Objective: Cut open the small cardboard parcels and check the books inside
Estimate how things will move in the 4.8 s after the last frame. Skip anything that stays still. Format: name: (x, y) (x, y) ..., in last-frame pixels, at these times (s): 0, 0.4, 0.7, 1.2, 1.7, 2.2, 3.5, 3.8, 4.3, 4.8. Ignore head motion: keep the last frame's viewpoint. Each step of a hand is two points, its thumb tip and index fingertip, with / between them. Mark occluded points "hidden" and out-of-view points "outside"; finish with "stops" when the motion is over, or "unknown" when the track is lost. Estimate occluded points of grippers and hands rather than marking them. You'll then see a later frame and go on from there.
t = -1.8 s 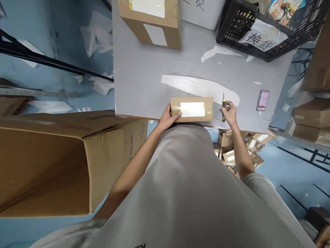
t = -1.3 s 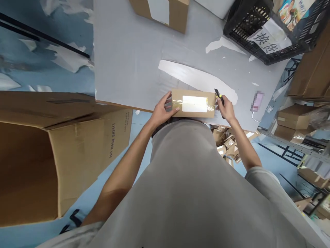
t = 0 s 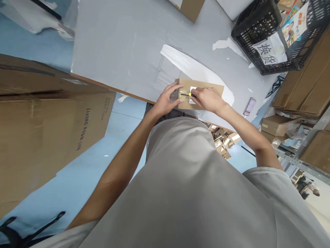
small cardboard parcel: (200, 95) (200, 97) (199, 98) (199, 99) (200, 96) (199, 93) (200, 93) (200, 95) (181, 94) (180, 94)
yellow and black utility knife: (193, 96) (193, 97) (192, 99) (192, 100) (192, 96) (193, 94) (211, 96) (226, 99) (206, 102) (214, 106)
left hand: (185, 101)/(183, 86) (185, 103)/(183, 88) (185, 106)/(183, 91) (185, 105)/(183, 90) (185, 102)/(183, 87) (184, 98)/(183, 84) (183, 97)/(181, 84) (183, 98)/(182, 85) (173, 85)/(167, 72) (171, 83)/(166, 71)
right hand: (190, 97)/(193, 96) (189, 99)/(192, 97) (189, 101)/(191, 98) (189, 102)/(190, 99) (190, 98)/(191, 95) (189, 95)/(190, 92) (208, 94)/(205, 96) (224, 98)/(219, 98) (202, 100)/(198, 100) (208, 104)/(206, 105)

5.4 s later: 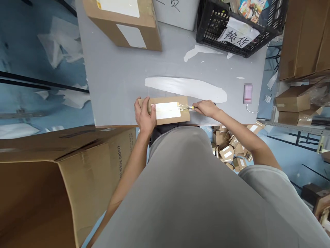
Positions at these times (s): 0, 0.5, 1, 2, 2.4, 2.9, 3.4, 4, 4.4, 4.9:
small cardboard parcel: (168, 110) (169, 110) (158, 111) (189, 104) stops
yellow and black utility knife: (199, 108) (199, 109) (196, 111) (212, 98) (202, 108) (183, 117) (180, 118) (181, 117) (183, 120) (184, 122)
left hand: (155, 105)/(149, 96) (155, 105)/(149, 96) (131, 105)/(127, 97) (168, 103)/(167, 99) (173, 103)/(170, 101) (172, 105)/(168, 102) (171, 106)/(168, 103) (173, 104)/(170, 102) stops
right hand: (193, 109)/(194, 109) (194, 110)/(194, 109) (191, 105)/(191, 111) (208, 96)/(207, 100) (197, 110)/(198, 106) (182, 119)/(178, 114) (179, 121)/(174, 117) (179, 119)/(178, 121) (183, 123)/(181, 124) (186, 125)/(185, 124)

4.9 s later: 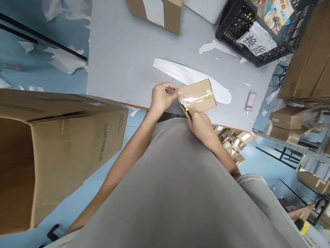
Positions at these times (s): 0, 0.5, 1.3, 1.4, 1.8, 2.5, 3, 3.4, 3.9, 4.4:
small cardboard parcel: (197, 97) (196, 98) (194, 98) stops
yellow and black utility knife: (187, 112) (184, 112) (216, 110) (213, 112) (217, 108) (211, 106) (211, 106) (211, 109) (211, 117) (210, 106)
left hand: (181, 94)/(178, 91) (179, 94)/(177, 91) (178, 87)/(177, 86) (178, 86)/(178, 84) (206, 104)/(209, 103) (205, 103)/(209, 103) (206, 102)/(208, 102) (207, 103)/(208, 103) stops
right hand: (189, 116)/(187, 115) (186, 117)/(185, 116) (212, 104)/(212, 110) (210, 106)/(211, 112) (214, 106)/(211, 109) (210, 106)/(210, 98) (209, 105)/(211, 101) (210, 110)/(211, 107) (210, 118)/(211, 115) (210, 107)/(209, 104)

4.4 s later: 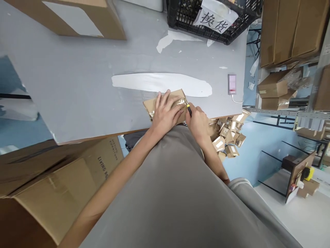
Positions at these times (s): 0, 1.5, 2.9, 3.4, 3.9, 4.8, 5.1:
small cardboard parcel: (166, 108) (160, 109) (167, 105) (167, 105) (166, 106) (151, 107) (152, 109)
yellow and black utility knife: (189, 109) (192, 103) (155, 109) (182, 103) (197, 102) (171, 108) (191, 109)
left hand: (184, 110)/(185, 107) (137, 122)/(133, 108) (150, 117)/(144, 104) (149, 117)/(143, 104) (149, 116)/(141, 106) (137, 109)/(122, 103) (138, 110)/(122, 105)
right hand: (189, 111)/(188, 107) (186, 102)/(190, 110) (154, 112)/(158, 109) (171, 106)/(172, 107) (191, 105)/(192, 102) (166, 110)/(167, 108) (183, 108)/(182, 111)

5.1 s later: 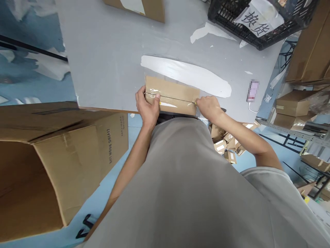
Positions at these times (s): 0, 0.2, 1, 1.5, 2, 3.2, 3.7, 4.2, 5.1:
small cardboard parcel: (172, 96) (172, 96) (156, 91) (184, 87) (185, 94) (184, 93) (187, 96) (186, 96) (182, 99)
yellow and black utility knife: (209, 106) (216, 106) (193, 106) (213, 94) (212, 99) (171, 108) (170, 111) (174, 120) (210, 107)
left hand: (160, 95)/(146, 85) (160, 95)/(147, 85) (134, 86)/(124, 79) (163, 94)/(161, 93) (152, 76)/(152, 83) (166, 88)/(163, 85) (165, 92)/(165, 88) (165, 88)/(162, 87) (193, 92)/(193, 92)
right hand: (201, 104)/(199, 106) (207, 106)/(206, 106) (189, 91)/(190, 99) (213, 84)/(207, 90) (207, 99)/(202, 97) (172, 112)/(173, 100) (177, 119)/(177, 109) (175, 125)/(173, 118) (204, 107)/(203, 111)

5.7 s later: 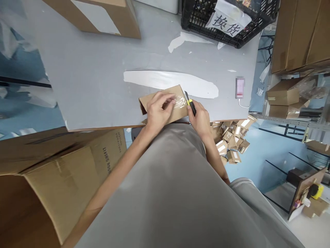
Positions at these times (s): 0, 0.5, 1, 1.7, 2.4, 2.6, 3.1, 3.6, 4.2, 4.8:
small cardboard parcel: (164, 105) (163, 104) (164, 104) (166, 106) (168, 108) (168, 108) (163, 105) (143, 97) (157, 102) (156, 102)
yellow and black utility knife: (191, 104) (190, 105) (189, 104) (193, 110) (207, 103) (206, 102) (205, 111) stops
left hand: (176, 100)/(177, 98) (185, 106)/(185, 97) (181, 106)/(184, 98) (181, 108)/(183, 100) (141, 113)/(133, 101) (142, 119)/(136, 111) (137, 111)/(141, 109) (152, 100)/(155, 98) (147, 114)/(151, 103) (148, 125)/(153, 124)
right hand: (188, 105)/(187, 101) (189, 108)/(187, 102) (188, 107)/(188, 104) (193, 114)/(192, 113) (205, 106)/(209, 101) (205, 105)/(208, 101) (183, 100)/(182, 98) (172, 97)/(173, 98) (172, 104)/(175, 91) (173, 77)/(173, 70)

